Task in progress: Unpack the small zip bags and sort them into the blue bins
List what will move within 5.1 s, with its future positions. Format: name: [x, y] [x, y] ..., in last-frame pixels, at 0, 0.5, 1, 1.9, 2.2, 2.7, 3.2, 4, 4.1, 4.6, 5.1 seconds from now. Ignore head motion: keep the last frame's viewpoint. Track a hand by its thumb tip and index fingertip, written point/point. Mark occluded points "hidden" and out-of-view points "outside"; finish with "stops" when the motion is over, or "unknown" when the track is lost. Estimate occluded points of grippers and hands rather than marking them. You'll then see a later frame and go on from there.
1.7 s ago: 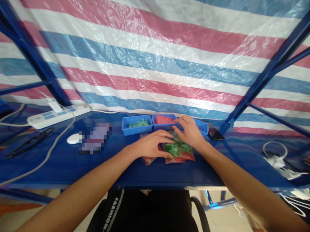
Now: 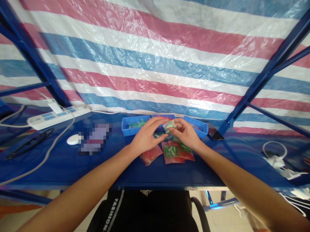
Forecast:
green zip bag of small parts: [170, 127] [169, 133] [168, 131] [170, 128] [168, 130] [168, 131] [162, 129] hidden hidden hidden [138, 123]
left hand: [167, 134]/[170, 123] [165, 135]/[170, 130] [164, 133]/[167, 124] [164, 133]/[170, 130] [164, 131]/[168, 128] [164, 134]/[172, 129] [163, 131]/[166, 126] [149, 124]/[150, 121] [150, 124]/[149, 122] [150, 124]/[149, 123] [161, 130]/[164, 127]
right hand: [170, 130]/[170, 124] [171, 128]/[167, 126] [169, 132]/[167, 130] [169, 133]/[168, 133] [169, 136]/[168, 121] [171, 129]/[171, 135] [173, 125]/[168, 123] [170, 128]/[167, 128] [169, 130]/[167, 131] [159, 161]/[152, 153] [160, 153]/[154, 153]

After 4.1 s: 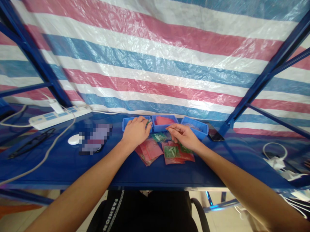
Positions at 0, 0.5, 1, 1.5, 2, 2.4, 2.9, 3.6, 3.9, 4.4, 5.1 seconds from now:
red zip bag of small parts: [151, 151] [151, 151] [151, 152] [156, 149] [160, 144] [164, 139] [163, 137] [163, 130] stops
left hand: [150, 124]/[149, 122] [151, 124]/[150, 123] [161, 130]/[165, 127] [163, 132]/[168, 131] [163, 135]/[168, 127] [162, 131]/[168, 124] [164, 130]/[168, 123] [162, 126]/[164, 125] [162, 126]/[164, 122] [162, 126]/[163, 119] [162, 126]/[161, 116]
right hand: [170, 130]/[167, 131] [160, 161]/[152, 153] [161, 153]/[155, 153] [168, 142]/[160, 141] [172, 136]/[165, 138] [173, 128]/[168, 125] [169, 132]/[169, 125] [172, 128]/[172, 124] [173, 126]/[173, 121] [172, 127]/[173, 122] [171, 128]/[172, 127]

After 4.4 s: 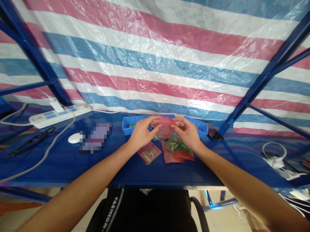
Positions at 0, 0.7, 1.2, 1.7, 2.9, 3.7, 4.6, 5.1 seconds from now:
red zip bag of small parts: [164, 128] [164, 128] [163, 126] [164, 128] [168, 130] [172, 125] [164, 125] [174, 117]
left hand: [162, 126]/[162, 118] [161, 125]/[160, 115] [170, 137]/[167, 128] [162, 125]/[162, 128] [165, 129]/[167, 122] [166, 131]/[166, 124] [163, 126]/[158, 114] [162, 128]/[163, 123]
right hand: [172, 126]/[173, 122] [171, 127]/[172, 126] [172, 126]/[170, 126] [172, 126]/[174, 118] [173, 125]/[173, 126] [180, 119]/[180, 121] [170, 130]/[172, 122] [182, 114]/[186, 108]

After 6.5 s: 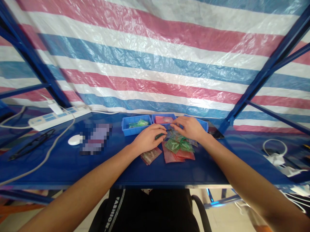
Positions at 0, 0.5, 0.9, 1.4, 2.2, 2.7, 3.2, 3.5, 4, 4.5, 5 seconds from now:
small clear zip bag: hidden [172, 134] [167, 131] [166, 131] [167, 128] [166, 131] [167, 128] [166, 128] [167, 129] [171, 125] [167, 127]
left hand: [164, 136]/[168, 136] [164, 136]/[169, 135] [166, 132]/[168, 124] [166, 131]/[166, 122] [162, 129]/[163, 122] [167, 129]/[165, 122] [166, 129]/[166, 127] [165, 128]/[166, 128] [166, 129]/[166, 130] [169, 135]/[171, 124] [164, 126]/[166, 126]
right hand: [173, 127]/[173, 126] [176, 133]/[172, 132] [170, 127]/[170, 126] [169, 129]/[169, 124] [176, 125]/[173, 123] [168, 132]/[168, 128] [170, 126]/[169, 126] [169, 128]/[169, 127] [168, 129]/[168, 128] [172, 125]/[171, 121] [169, 129]/[167, 128]

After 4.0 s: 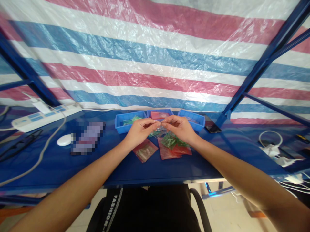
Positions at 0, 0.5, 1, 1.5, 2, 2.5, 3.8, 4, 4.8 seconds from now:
small clear zip bag: [161, 126] [165, 121] [162, 123] [161, 123] [162, 123] [162, 123] [162, 122] stops
left hand: [160, 125]/[161, 126] [164, 132]/[166, 120] [158, 123]/[161, 122] [159, 124]/[162, 123] [158, 125]/[161, 123] [159, 125]/[162, 123] [160, 125]/[161, 124] [162, 126]/[161, 123] [160, 123]/[159, 121]
right hand: [163, 126]/[163, 124] [166, 121]/[166, 117] [163, 126]/[162, 125] [164, 125]/[163, 124] [165, 125]/[162, 123] [164, 126]/[162, 123] [165, 125]/[165, 117] [166, 123]/[167, 114] [163, 124]/[164, 123]

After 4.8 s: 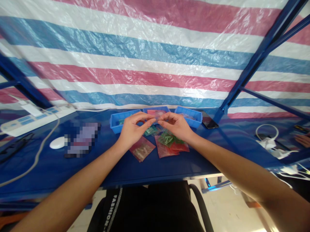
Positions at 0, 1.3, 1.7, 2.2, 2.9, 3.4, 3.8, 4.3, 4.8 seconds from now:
small clear zip bag: [158, 119] [172, 114] hidden hidden hidden hidden hidden hidden hidden
small clear zip bag: hidden hidden [172, 123] [164, 120] [158, 125] [156, 128] [158, 127] [154, 123] [156, 124]
left hand: [155, 122]/[155, 120] [150, 119]/[148, 111] [151, 126]/[156, 113] [157, 126]/[158, 118] [156, 129]/[157, 116] [154, 131]/[158, 117] [156, 126]/[158, 117] [153, 120]/[156, 118] [157, 125]/[153, 120]
right hand: [159, 122]/[160, 121] [172, 115]/[170, 115] [175, 119]/[174, 118] [168, 116]/[167, 115] [159, 128]/[158, 120] [160, 133]/[154, 123] [162, 126]/[155, 119] [157, 130]/[155, 119] [159, 126]/[157, 115]

